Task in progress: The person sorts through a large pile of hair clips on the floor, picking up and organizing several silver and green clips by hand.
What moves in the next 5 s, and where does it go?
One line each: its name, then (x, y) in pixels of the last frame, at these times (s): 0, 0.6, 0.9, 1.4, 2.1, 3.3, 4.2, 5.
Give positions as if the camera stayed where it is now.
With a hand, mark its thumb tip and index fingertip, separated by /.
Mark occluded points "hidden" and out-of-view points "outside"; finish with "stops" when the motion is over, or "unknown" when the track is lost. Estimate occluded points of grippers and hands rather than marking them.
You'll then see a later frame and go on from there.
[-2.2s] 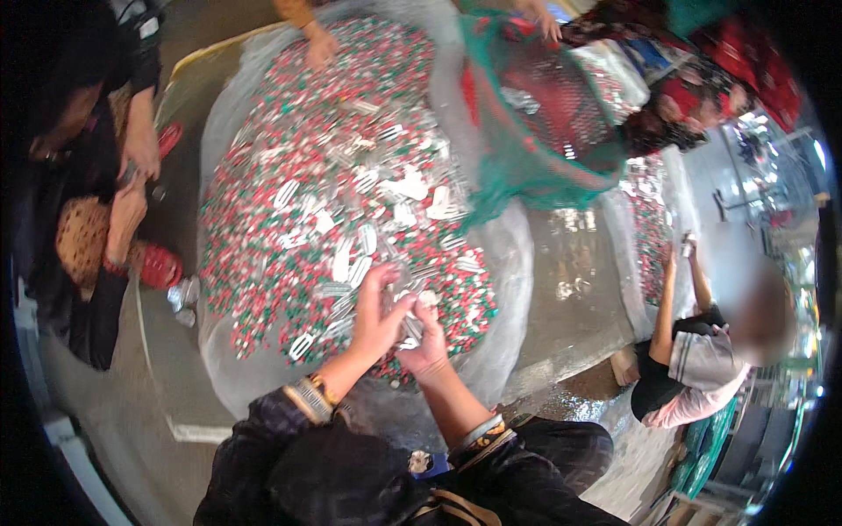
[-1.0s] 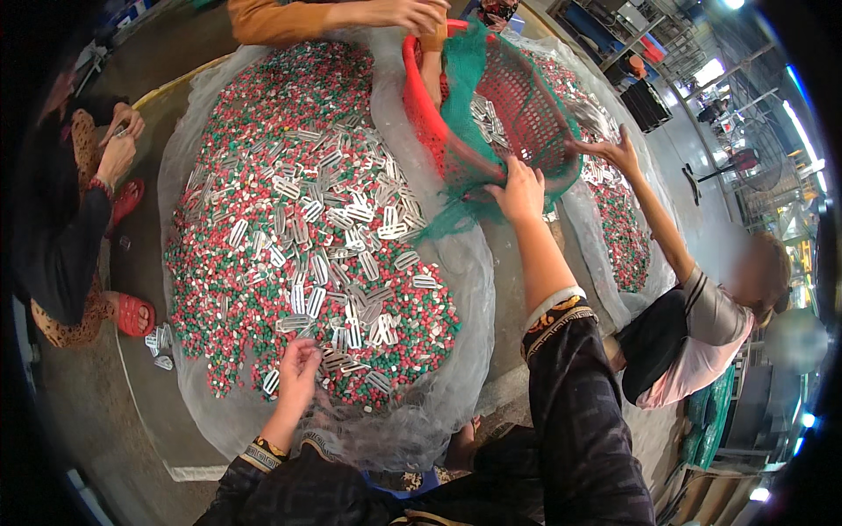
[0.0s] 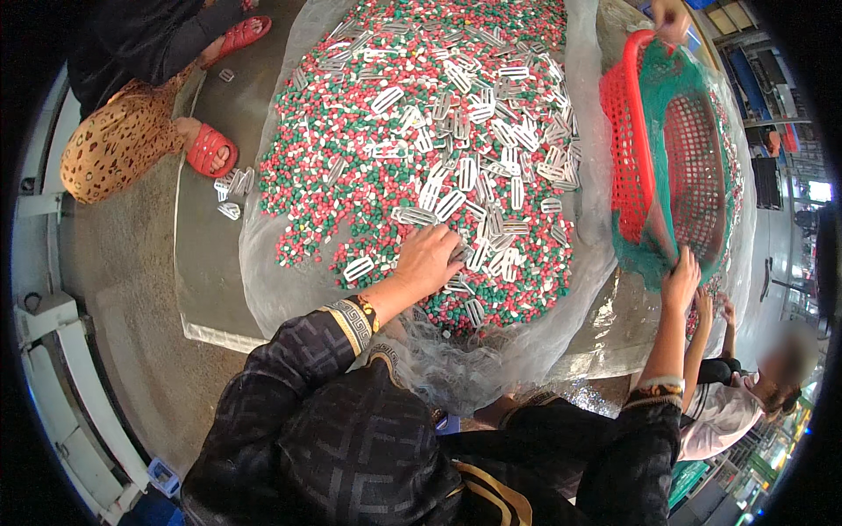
red plastic basket lined with green net: (668, 158) (668, 183) stops
handful of silver clips: hidden hidden hidden (407, 160) (469, 208) (504, 294) (646, 292) (758, 301)
small stack of silver clips: hidden hidden hidden (484, 243) (498, 240) (575, 365) hidden hidden
left hand: (461, 261)/(453, 248) (419, 233)/(405, 225) (431, 236)/(420, 224) (419, 155)/(423, 143) (494, 226)/(484, 215) (500, 324)/(502, 308) (663, 284)/(652, 278) (753, 311)/(776, 278)
right hand: (676, 266)/(684, 244) (653, 305)/(682, 268) (509, 266)/(529, 256) (472, 253)/(487, 243) (484, 247)/(483, 243) (570, 380)/(566, 368) (641, 321)/(627, 309) (701, 341)/(685, 318)

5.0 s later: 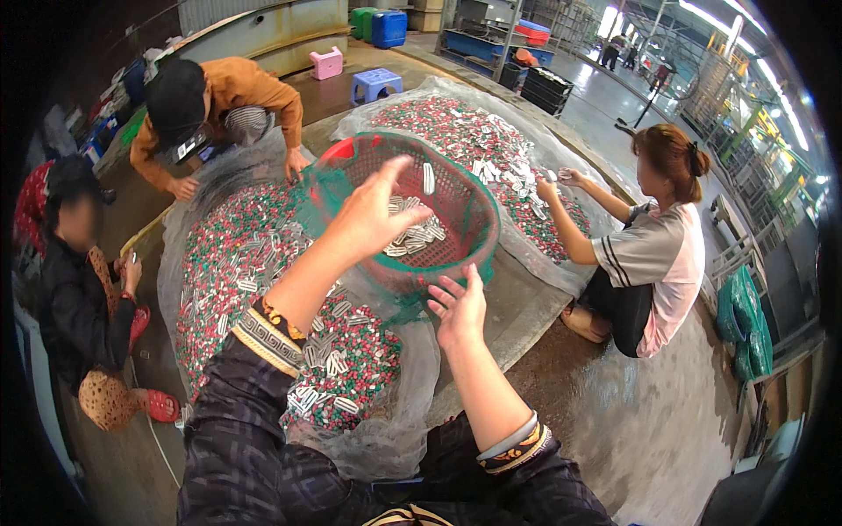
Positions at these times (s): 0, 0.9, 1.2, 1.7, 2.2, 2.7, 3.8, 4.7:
left hand: (423, 212)/(413, 174) (320, 367)/(311, 351) (270, 334)/(253, 317) (322, 374)/(317, 352) (306, 360)/(295, 345) (236, 339)/(218, 334) (278, 336)/(270, 323) (324, 363)/(318, 343)
right hand: (473, 266)/(462, 269) (374, 352)/(377, 332) (350, 343)/(349, 318) (357, 365)/(358, 349) (362, 334)/(354, 320) (368, 329)/(369, 329) (357, 338)/(362, 336) (324, 343)/(327, 324)

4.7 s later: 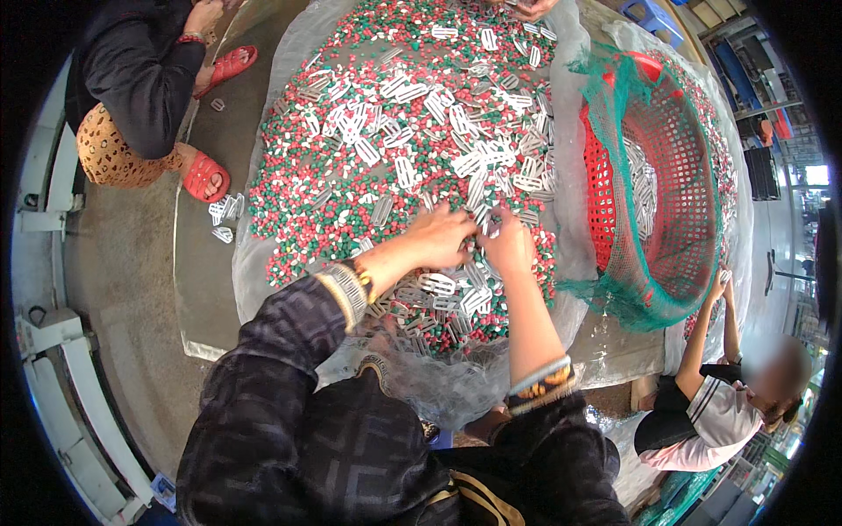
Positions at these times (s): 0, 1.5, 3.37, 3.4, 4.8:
handful of silver clips: hidden (494, 164) (382, 192) (373, 199) (477, 225)
handful of silver clips: hidden (547, 299) (538, 369) (533, 359) (503, 233)
left hand: (464, 259)/(471, 230) (487, 173)/(502, 156) (368, 204)/(384, 187) (367, 203)/(379, 189) (484, 233)/(468, 214)
right hand: (478, 235)/(494, 214) (548, 285)/(555, 271) (547, 348)/(549, 336) (546, 343)/(546, 332) (493, 233)/(507, 228)

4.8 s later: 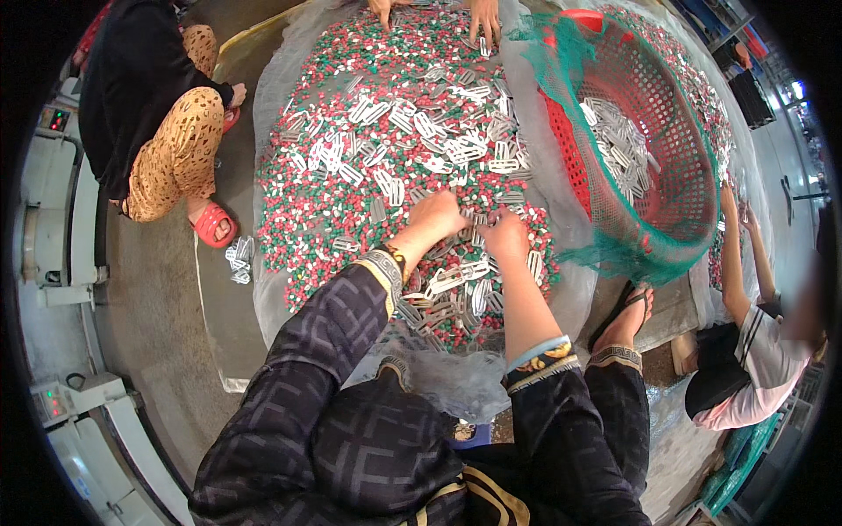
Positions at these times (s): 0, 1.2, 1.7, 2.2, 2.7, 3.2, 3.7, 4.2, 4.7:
handful of silver clips: (463, 221) (514, 214) (594, 129) hidden hidden hidden hidden hidden hidden
handful of silver clips: (492, 224) (547, 244) (548, 236) (528, 263) (522, 267) (539, 280) (521, 280) (603, 224) hidden
handful of silver clips: hidden hidden hidden (499, 205) (474, 249) (466, 236) (471, 214) (458, 198) (451, 244)
left hand: (471, 226)/(453, 213) (505, 229)/(509, 206) (605, 101)/(608, 111) (494, 207)/(498, 189) (460, 254)/(473, 248) (463, 250)/(469, 234) (471, 219)/(467, 205) (456, 209)/(463, 196) (457, 262)/(449, 248)
right hand: (482, 225)/(495, 218) (534, 246)/(547, 238) (542, 243)/(556, 235) (522, 269)/(538, 259) (513, 274)/(533, 251) (543, 269)/(549, 243) (549, 251)/(521, 236) (637, 192)/(602, 175) (463, 293)/(483, 277)

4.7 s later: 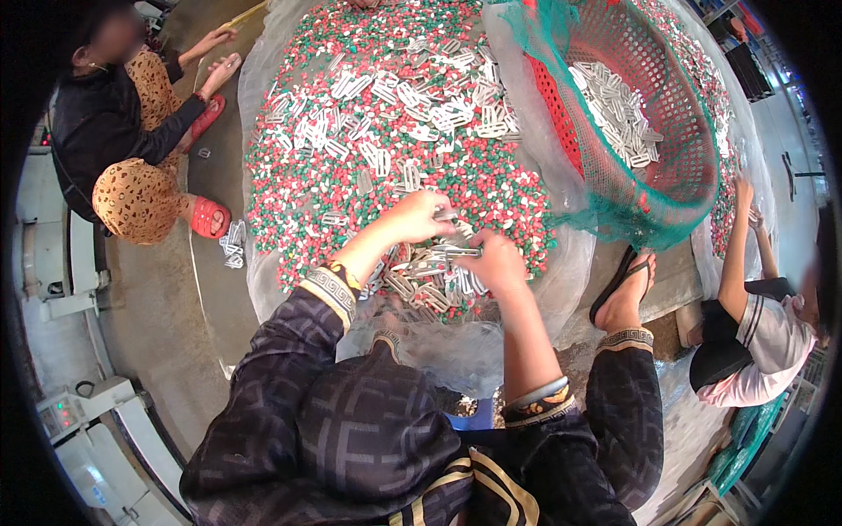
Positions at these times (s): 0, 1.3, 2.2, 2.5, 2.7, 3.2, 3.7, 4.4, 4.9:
handful of silver clips: (446, 214) (383, 249) (355, 241) (355, 244) (354, 246) (352, 281) (332, 280) (505, 163) hidden
handful of silver clips: hidden (464, 235) (492, 221) (501, 217) (483, 201) (435, 258) (418, 255) (562, 208) hidden
left hand: (452, 232)/(444, 217) (378, 253)/(393, 236) (363, 250)/(355, 228) (362, 258)/(362, 232) (358, 261)/(355, 239) (350, 299)/(343, 270) (340, 281)/(337, 273) (525, 150)/(528, 152) (470, 253)/(481, 245)
right hand: (460, 263)/(480, 245) (465, 246)/(471, 222) (434, 266)/(432, 259) (490, 214)/(494, 204) (475, 209)/(493, 195) (428, 264)/(424, 240) (424, 272)/(422, 266) (580, 171)/(568, 172) (513, 279)/(531, 275)

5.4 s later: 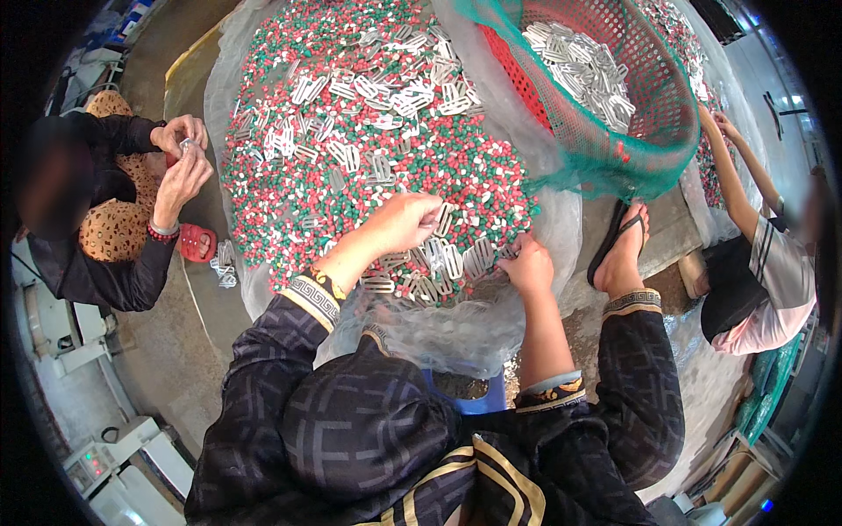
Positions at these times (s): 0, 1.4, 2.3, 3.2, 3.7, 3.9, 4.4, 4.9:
handful of silver clips: (433, 217) (407, 212) (429, 239) (574, 17) hidden hidden hidden hidden
small bunch of silver clips: (510, 250) (518, 269) (507, 257) (547, 250) (561, 222) (570, 232) (552, 252) (529, 262)
small stack of silver clips: hidden hidden hidden hidden (550, 241) (626, 127) hidden hidden
left hand: (431, 227)/(429, 215) (411, 240)/(420, 208) (419, 240)/(425, 226) outside (549, 260)/(544, 234) (628, 161)/(606, 134) (529, 272)/(527, 265) (528, 257)/(520, 257)
right hand: (507, 259)/(518, 248) (522, 242)/(525, 238) (509, 240)/(500, 233) (554, 239)/(550, 231) (582, 223)/(570, 204) (592, 229)/(582, 207) (559, 244)/(557, 241) (527, 264)/(525, 264)

